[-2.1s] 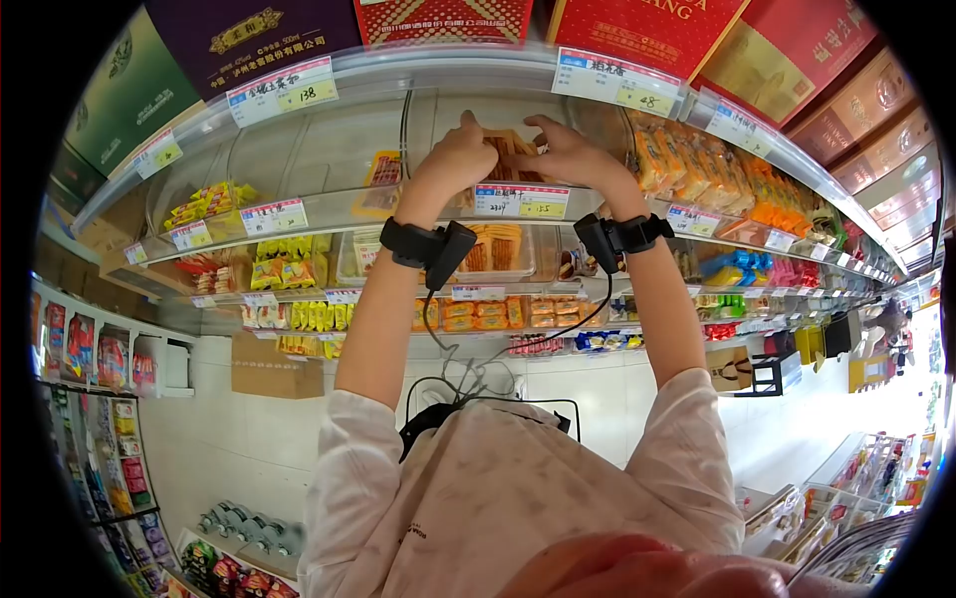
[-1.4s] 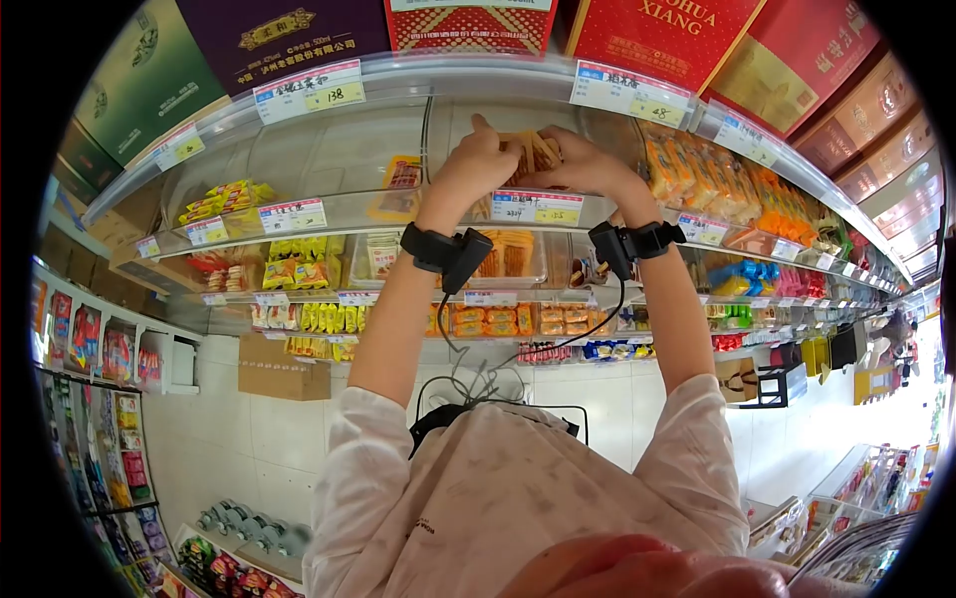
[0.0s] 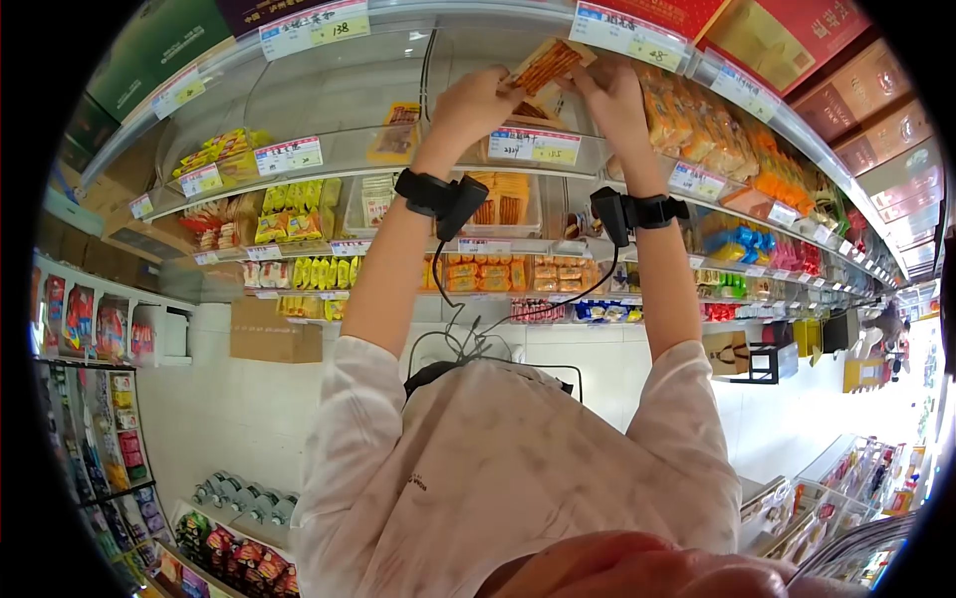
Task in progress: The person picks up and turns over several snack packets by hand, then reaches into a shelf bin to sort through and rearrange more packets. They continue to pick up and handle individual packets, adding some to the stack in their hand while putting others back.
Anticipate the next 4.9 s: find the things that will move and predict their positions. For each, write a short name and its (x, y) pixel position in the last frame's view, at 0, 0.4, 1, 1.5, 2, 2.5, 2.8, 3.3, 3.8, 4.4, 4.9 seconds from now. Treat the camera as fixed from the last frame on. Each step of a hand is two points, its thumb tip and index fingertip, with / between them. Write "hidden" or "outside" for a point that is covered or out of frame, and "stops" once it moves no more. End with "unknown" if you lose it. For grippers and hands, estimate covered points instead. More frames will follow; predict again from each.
yellow snack stick packet: (547, 66) (523, 76) (540, 129) (536, 158) (529, 167) (514, 158) (515, 158) (437, 143) (420, 147) (472, 227) (502, 217)
yellow snack stick packet: hidden hidden hidden (533, 100) (538, 99) (539, 100) (535, 99) (541, 91) (577, 90) (660, 223) (636, 226)
left hand: (522, 93)/(507, 89) (523, 89)/(513, 91) (510, 131)/(543, 105) (505, 158)/(546, 138) (488, 159)/(537, 139) (487, 167)/(533, 141) (490, 167)/(537, 141) (474, 149)/(467, 121) (461, 151)/(454, 119) (512, 231)/(505, 190) (535, 216)/(548, 197)
right hand: (575, 63)/(574, 55) (561, 75)/(549, 56) (528, 112)/(530, 98) (529, 107)/(533, 96) (531, 111)/(553, 93) (527, 118)/(547, 96) (528, 111)/(539, 90) (552, 79)/(556, 61) (583, 92)/(579, 80) (689, 186)/(663, 177) (663, 178)/(621, 165)

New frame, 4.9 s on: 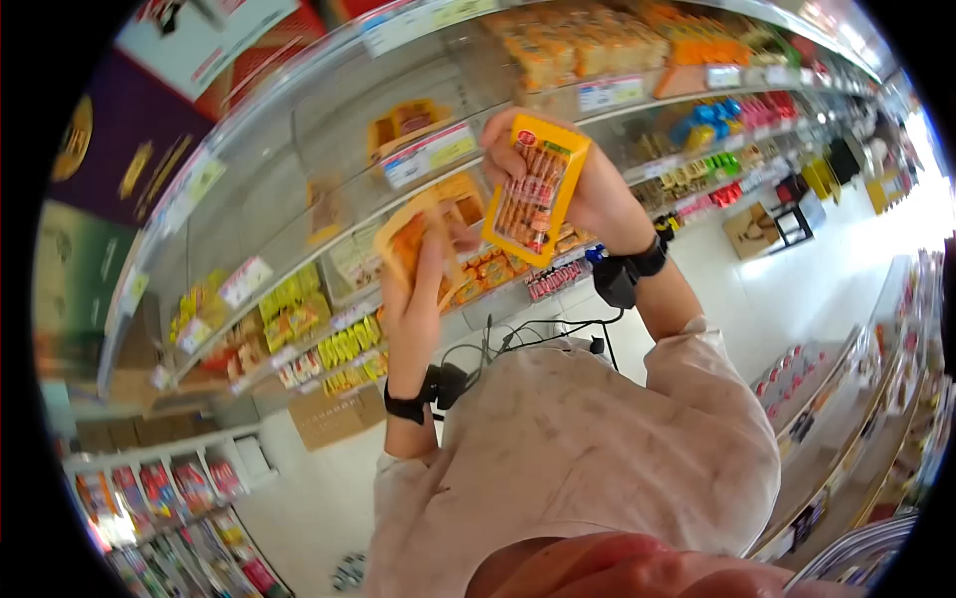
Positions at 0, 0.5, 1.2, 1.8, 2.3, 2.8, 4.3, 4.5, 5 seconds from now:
yellow snack stick packet: (418, 247) (396, 254) hidden hidden hidden hidden hidden hidden hidden
yellow snack stick packet: (535, 188) (433, 242) (336, 271) (338, 271) (371, 259) (376, 252) hidden hidden hidden
yellow snack stick packet: hidden hidden hidden (426, 159) (520, 165) (422, 226) (349, 285) (351, 283) (328, 279)
yellow snack stick packet: hidden hidden hidden hidden hidden hidden (417, 130) (394, 220) (393, 246)
left hand: (439, 233)/(451, 204) (438, 239)/(448, 216) (336, 269)/(356, 241) (335, 266)/(357, 233) (370, 249)/(392, 220) (385, 261)/(375, 224) (346, 273)/(367, 248) (345, 279)/(357, 239) (348, 256)/(338, 233)
right hand: (534, 124)/(486, 138) (438, 220)/(431, 182) (414, 134)/(406, 126) (442, 152)/(420, 141) (507, 133)/(474, 166) (434, 201)/(423, 176) (437, 145)/(416, 110) (432, 219)/(371, 225) (438, 272)/(386, 261)

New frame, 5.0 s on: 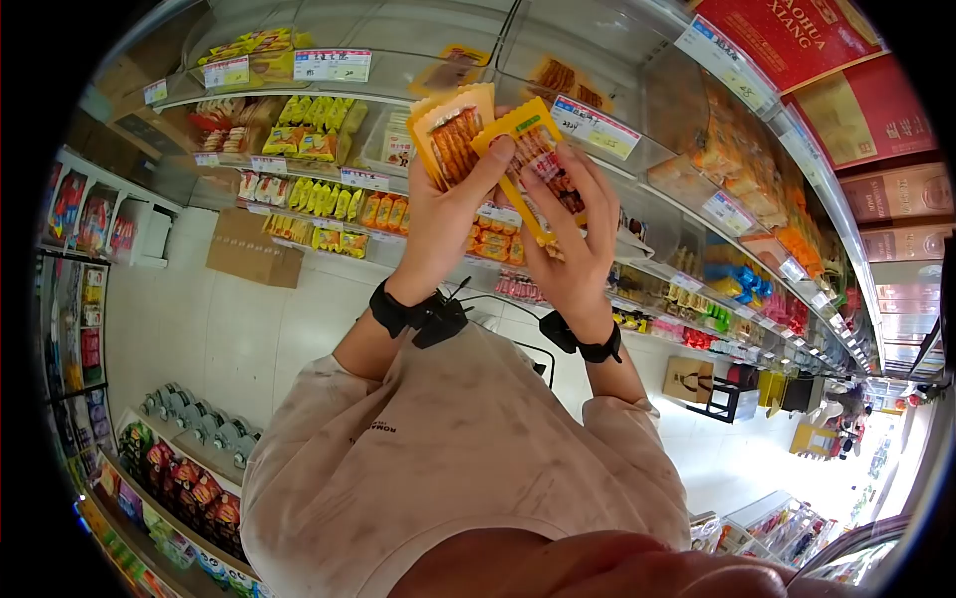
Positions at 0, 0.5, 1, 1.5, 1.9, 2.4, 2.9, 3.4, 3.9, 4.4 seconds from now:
yellow snack stick packet: (538, 170) (509, 141) (472, 150) (459, 154) (464, 155) (444, 157) (454, 167) (462, 165) hidden hidden
yellow snack stick packet: hidden hidden hidden (587, 91) (597, 85) (621, 74) (603, 151) (583, 126) (433, 172) (448, 168)
left hand: (505, 139)/(500, 112) (510, 141)/(516, 122) (500, 155)/(504, 161) (486, 164)/(493, 148) (491, 164)/(497, 162) (463, 148)/(475, 156) (455, 144)/(484, 141) (456, 143)/(488, 136) (426, 138)/(450, 139) (458, 149)/(471, 153)
right hand: (533, 221)/(524, 176) (530, 173)/(542, 148) (605, 76)/(599, 58) (574, 107)/(582, 78) (584, 103)/(590, 74) (641, 64)/(633, 49) (626, 157)/(624, 122) (566, 165)/(587, 125) (534, 132)/(525, 104) (531, 89)/(539, 56)

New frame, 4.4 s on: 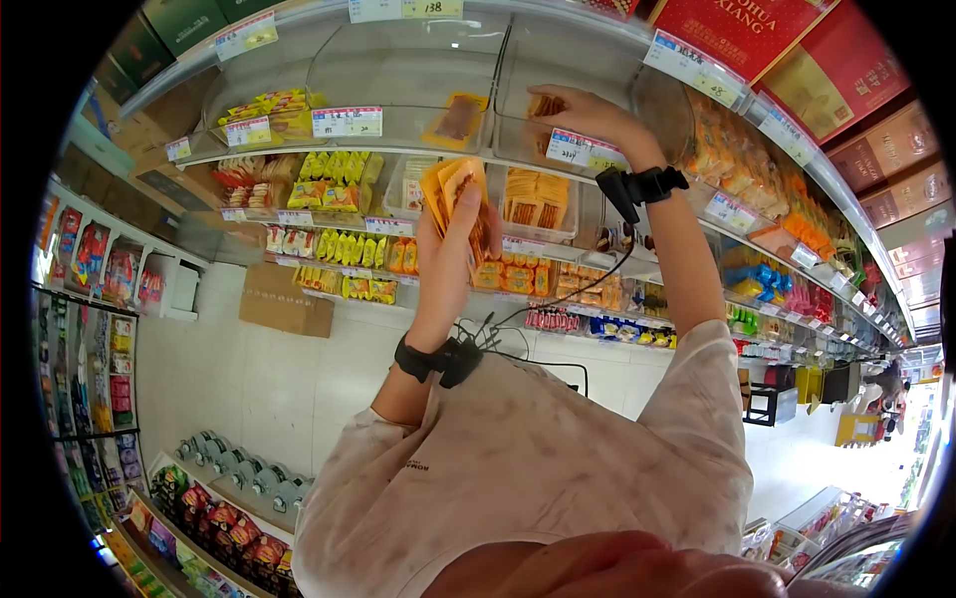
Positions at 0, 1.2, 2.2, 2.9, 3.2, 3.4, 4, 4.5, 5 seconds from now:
yellow snack stick packet: (545, 106) (576, 144) (472, 180) (472, 214) (468, 219) (466, 218) (461, 215) (477, 217) (486, 220)
yellow snack stick packet: hidden hidden (551, 107) (543, 107) (541, 107) (559, 97) (594, 113) (599, 164) (670, 211)
left hand: (470, 188)/(482, 191) (448, 177)/(465, 176) (464, 171)/(473, 163) (478, 197)/(485, 194) (471, 197)/(480, 192) (468, 196)/(479, 191) (461, 191)/(470, 187) (473, 190)/(486, 184) (478, 196)/(491, 187)
right hand: (529, 125)/(532, 92) (594, 167)/(600, 139) (508, 238)/(502, 183) (525, 107)/(522, 107) (531, 116)/(538, 115) (557, 96)/(556, 77) (601, 121)/(603, 92) (611, 166)/(613, 144) (673, 185)/(644, 186)

